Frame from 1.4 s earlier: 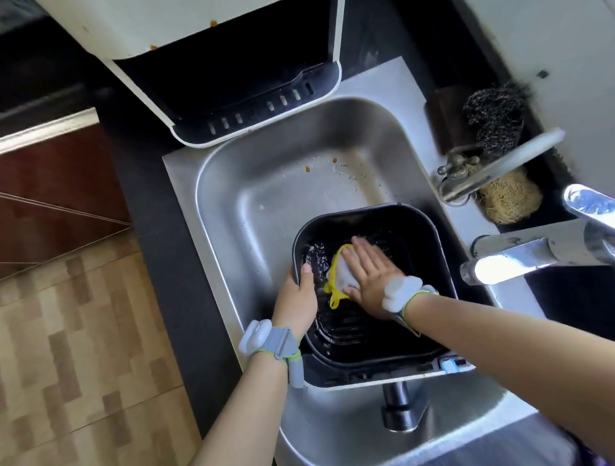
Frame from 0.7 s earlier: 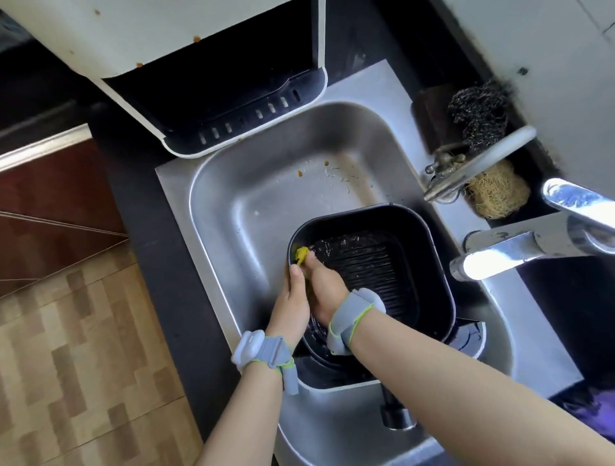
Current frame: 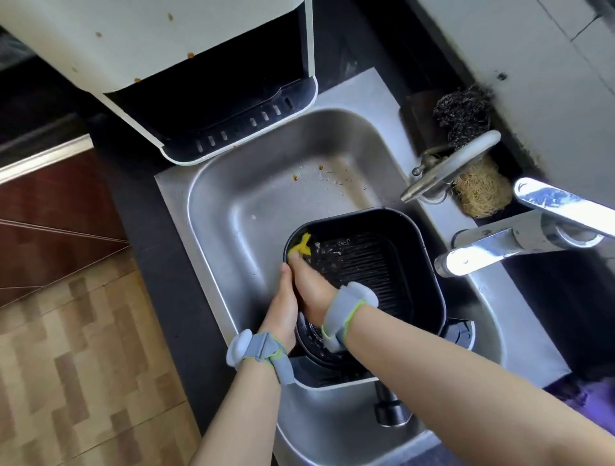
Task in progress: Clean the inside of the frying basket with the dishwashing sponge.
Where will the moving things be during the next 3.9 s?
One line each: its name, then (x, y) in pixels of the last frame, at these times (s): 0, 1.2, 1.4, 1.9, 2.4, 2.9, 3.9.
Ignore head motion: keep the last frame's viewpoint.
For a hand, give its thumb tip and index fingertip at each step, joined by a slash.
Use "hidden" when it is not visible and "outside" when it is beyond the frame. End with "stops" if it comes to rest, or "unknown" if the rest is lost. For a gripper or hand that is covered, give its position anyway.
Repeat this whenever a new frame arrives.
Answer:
yellow-edged dishwashing sponge: (302, 248) (325, 342) (326, 344) (331, 348) (320, 346) (324, 348) (322, 337)
left hand: (287, 262)/(310, 271) (293, 275)/(296, 275) (290, 274)/(294, 278) stops
right hand: (292, 255)/(279, 260) (320, 340)/(321, 345) (321, 348)/(332, 357) (334, 345)/(354, 358) (318, 353)/(336, 368) (323, 354)/(337, 366) (324, 361)/(332, 352)

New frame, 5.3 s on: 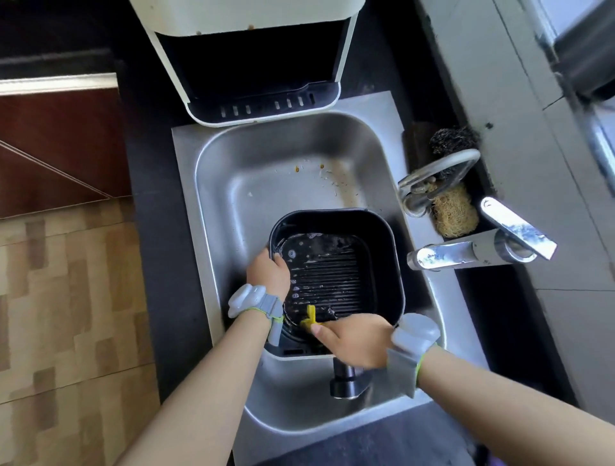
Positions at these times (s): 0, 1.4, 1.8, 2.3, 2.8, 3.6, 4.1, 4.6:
yellow-edged dishwashing sponge: (310, 321) (361, 240) (324, 320) (298, 225) (284, 224) (328, 208) (332, 206) (344, 207)
left hand: (273, 252)/(277, 255) (273, 254)/(279, 259) (275, 251)/(276, 255) (276, 232)/(285, 245) (266, 231)/(290, 252) (273, 240)/(279, 256) (268, 245)/(275, 259) (273, 241)/(276, 259)
right hand: (312, 323)/(321, 336) (350, 257)/(360, 235) (327, 297)/(333, 302) (324, 218)/(289, 216) (285, 214)/(267, 225) (327, 210)/(329, 214) (331, 227)/(321, 202) (348, 212)/(344, 202)

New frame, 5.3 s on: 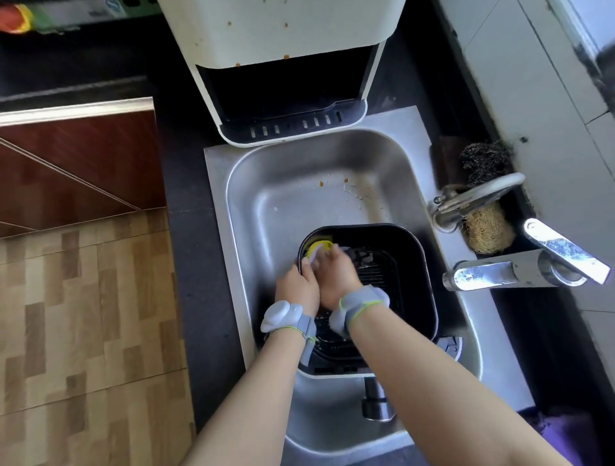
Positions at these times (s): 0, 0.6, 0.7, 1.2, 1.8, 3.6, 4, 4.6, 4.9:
yellow-edged dishwashing sponge: (320, 251) (319, 252) (334, 253) (324, 269) (340, 263) (379, 340) (361, 339) (335, 338) (322, 337)
right hand: (322, 245)/(310, 250) (322, 246)/(312, 258) (362, 237)/(341, 231) (313, 281)/(308, 290) (317, 293)/(320, 258) (378, 333)/(386, 330) unknown

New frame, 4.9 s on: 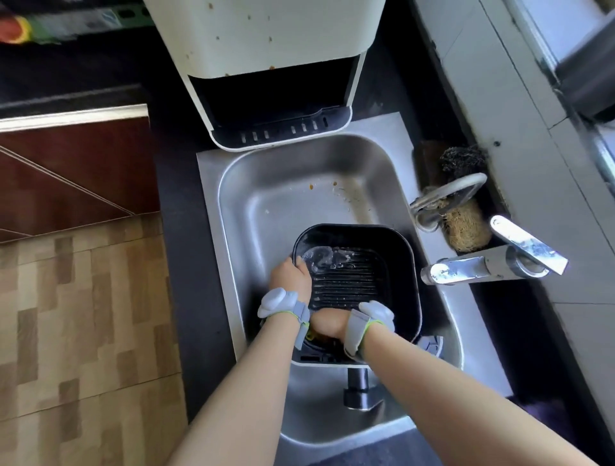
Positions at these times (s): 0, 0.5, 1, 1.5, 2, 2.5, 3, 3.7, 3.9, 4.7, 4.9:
black air fryer basket with white front: (356, 292) (356, 291) (356, 293) (354, 289) (350, 293) (350, 295) (340, 299) stops
yellow-edged dishwashing sponge: (311, 333) (318, 300) (291, 309) (304, 230) (373, 242) (375, 219) (386, 272) (351, 336) (301, 338) (311, 337) (376, 314)
left hand: (294, 255)/(295, 269) (297, 253)/(296, 263) (279, 251)/(303, 256) (304, 265)/(308, 251) (298, 277)/(302, 267) (293, 285)/(302, 264) (285, 300)/(290, 290) (282, 317)/(280, 308) (285, 312)/(286, 327) (283, 313)/(280, 322) (281, 309)/(284, 322)
right hand: (310, 315)/(315, 333) (313, 292)/(308, 290) (292, 299)/(308, 314) (313, 214)/(309, 238) (379, 239)/(371, 247) (364, 240)/(358, 225) (394, 288)/(409, 256) (369, 341)/(367, 343) (302, 344)/(305, 349) (311, 340)/(322, 345) (377, 330)/(378, 327)

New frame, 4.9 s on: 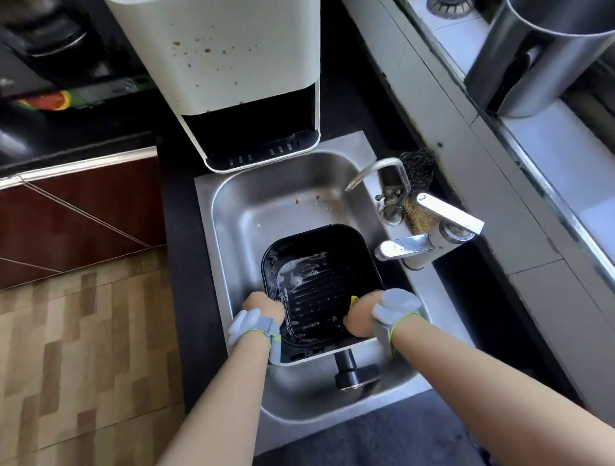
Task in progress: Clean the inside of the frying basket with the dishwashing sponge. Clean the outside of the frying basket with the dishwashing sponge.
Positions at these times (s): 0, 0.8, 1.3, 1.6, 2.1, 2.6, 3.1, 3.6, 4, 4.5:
black air fryer basket with white front: (325, 292) (318, 290) (330, 290) (306, 306) (293, 304) (299, 303) (310, 310) (310, 311) (301, 302) (296, 289)
yellow-edged dishwashing sponge: (354, 303) (425, 299) (386, 286) (333, 291) (288, 268) (262, 267) (288, 256) (277, 249) (286, 232) (292, 230)
left hand: (269, 304)/(270, 313) (383, 284)/(367, 291) (332, 283)/(339, 282) (282, 289)/(293, 293) (256, 283)/(279, 285) (247, 251)/(265, 251) (249, 255)/(265, 264) (254, 252)/(266, 255) (243, 213)/(283, 216) (252, 241)/(286, 266)
right hand: (353, 315)/(358, 316) (434, 298)/(419, 298) (390, 300)/(371, 275) (309, 320)/(302, 313) (267, 291)/(263, 280) (255, 273)/(252, 236) (285, 251)/(287, 230) (273, 242)/(279, 237) (263, 234)/(267, 216) (271, 239)/(270, 208)

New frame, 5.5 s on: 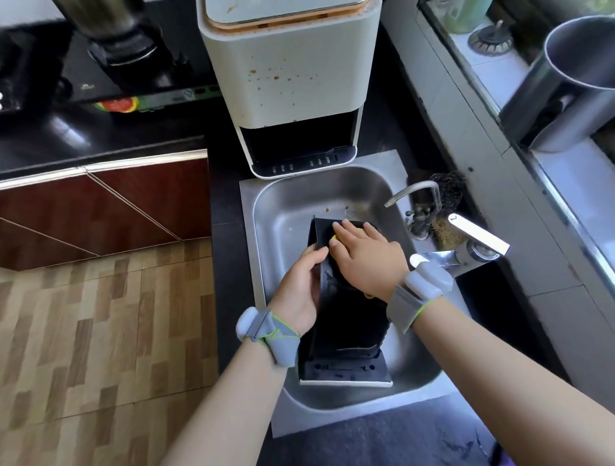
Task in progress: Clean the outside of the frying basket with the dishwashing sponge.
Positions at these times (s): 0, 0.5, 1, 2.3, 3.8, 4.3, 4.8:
black air fryer basket with white front: (346, 306) (342, 292) (334, 295) (351, 320) (353, 308) (351, 300) (329, 274)
yellow-edged dishwashing sponge: (363, 279) (337, 231) (345, 245) (356, 271) (361, 253) (336, 254) (375, 276)
left hand: (328, 248)/(342, 240) (310, 245)/(325, 253) (301, 242)/(323, 260) (299, 238)/(344, 249) (354, 342)/(355, 327) (345, 337)/(349, 322) (302, 316)/(332, 288)
right hand: (331, 238)/(333, 219) (332, 229)/(335, 199) (323, 263)/(322, 235) (336, 289)/(329, 266) (345, 260)/(339, 232) (331, 259)/(323, 233) (378, 268)/(370, 250)

